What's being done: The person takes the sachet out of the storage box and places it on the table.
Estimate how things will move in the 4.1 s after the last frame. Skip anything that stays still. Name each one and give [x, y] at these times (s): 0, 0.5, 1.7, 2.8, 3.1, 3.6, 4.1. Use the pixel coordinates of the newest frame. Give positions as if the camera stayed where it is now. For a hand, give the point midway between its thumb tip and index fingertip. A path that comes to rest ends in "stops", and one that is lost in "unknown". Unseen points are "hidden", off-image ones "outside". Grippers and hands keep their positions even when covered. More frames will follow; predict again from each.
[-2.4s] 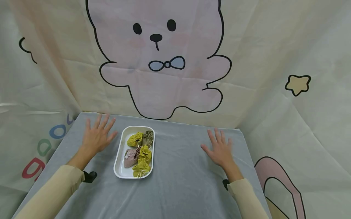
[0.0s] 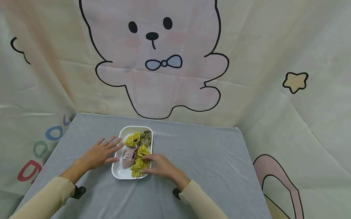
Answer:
yellow drawstring sachet: [138, 168] [138, 168] [137, 169] [145, 155] [157, 150] [174, 143] [176, 145]
right hand: [142, 167] [138, 167] [138, 168] [148, 154] [159, 146] [177, 138] [181, 141]

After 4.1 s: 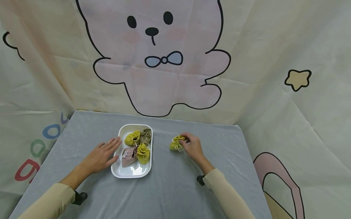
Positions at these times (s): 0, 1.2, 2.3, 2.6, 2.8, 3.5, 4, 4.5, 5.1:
right hand: [182, 139] [177, 136] [149, 146] [147, 148] [144, 150] [143, 151] [143, 150] stops

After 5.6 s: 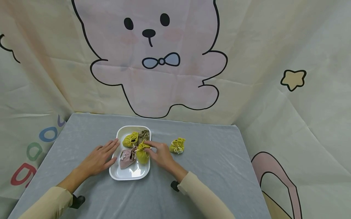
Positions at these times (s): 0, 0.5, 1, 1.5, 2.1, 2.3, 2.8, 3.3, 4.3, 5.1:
yellow drawstring sachet: [143, 154] [148, 149] [156, 148] [159, 149] stops
right hand: [145, 147] [151, 143] [158, 141] [161, 143] [160, 147] [161, 146] [158, 144] [147, 146] [136, 154] [133, 154]

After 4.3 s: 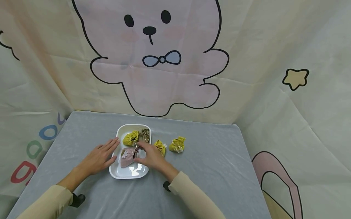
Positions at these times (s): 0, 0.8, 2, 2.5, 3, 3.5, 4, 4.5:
pink drawstring sachet: [128, 157] [128, 157] [127, 158] [130, 158] [133, 155] [138, 151] [147, 148] [158, 148]
right hand: [136, 153] [133, 153] [133, 152] [134, 151] [136, 147] [142, 143] [154, 140] [166, 141]

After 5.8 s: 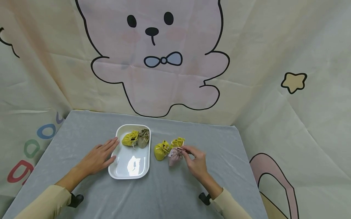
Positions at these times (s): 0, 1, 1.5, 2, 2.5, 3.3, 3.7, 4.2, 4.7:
pink drawstring sachet: [175, 157] [173, 162] [175, 164] stops
right hand: [183, 150] [179, 157] [173, 149] [162, 134] [154, 130] [148, 131] [146, 132] [144, 133] [144, 134]

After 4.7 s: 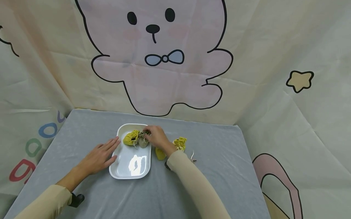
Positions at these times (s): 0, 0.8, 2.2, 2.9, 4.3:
olive-brown drawstring sachet: [144, 139] [144, 140] [153, 130] [162, 128] [162, 135]
right hand: [145, 134] [145, 133] [155, 121] [165, 119] [166, 129]

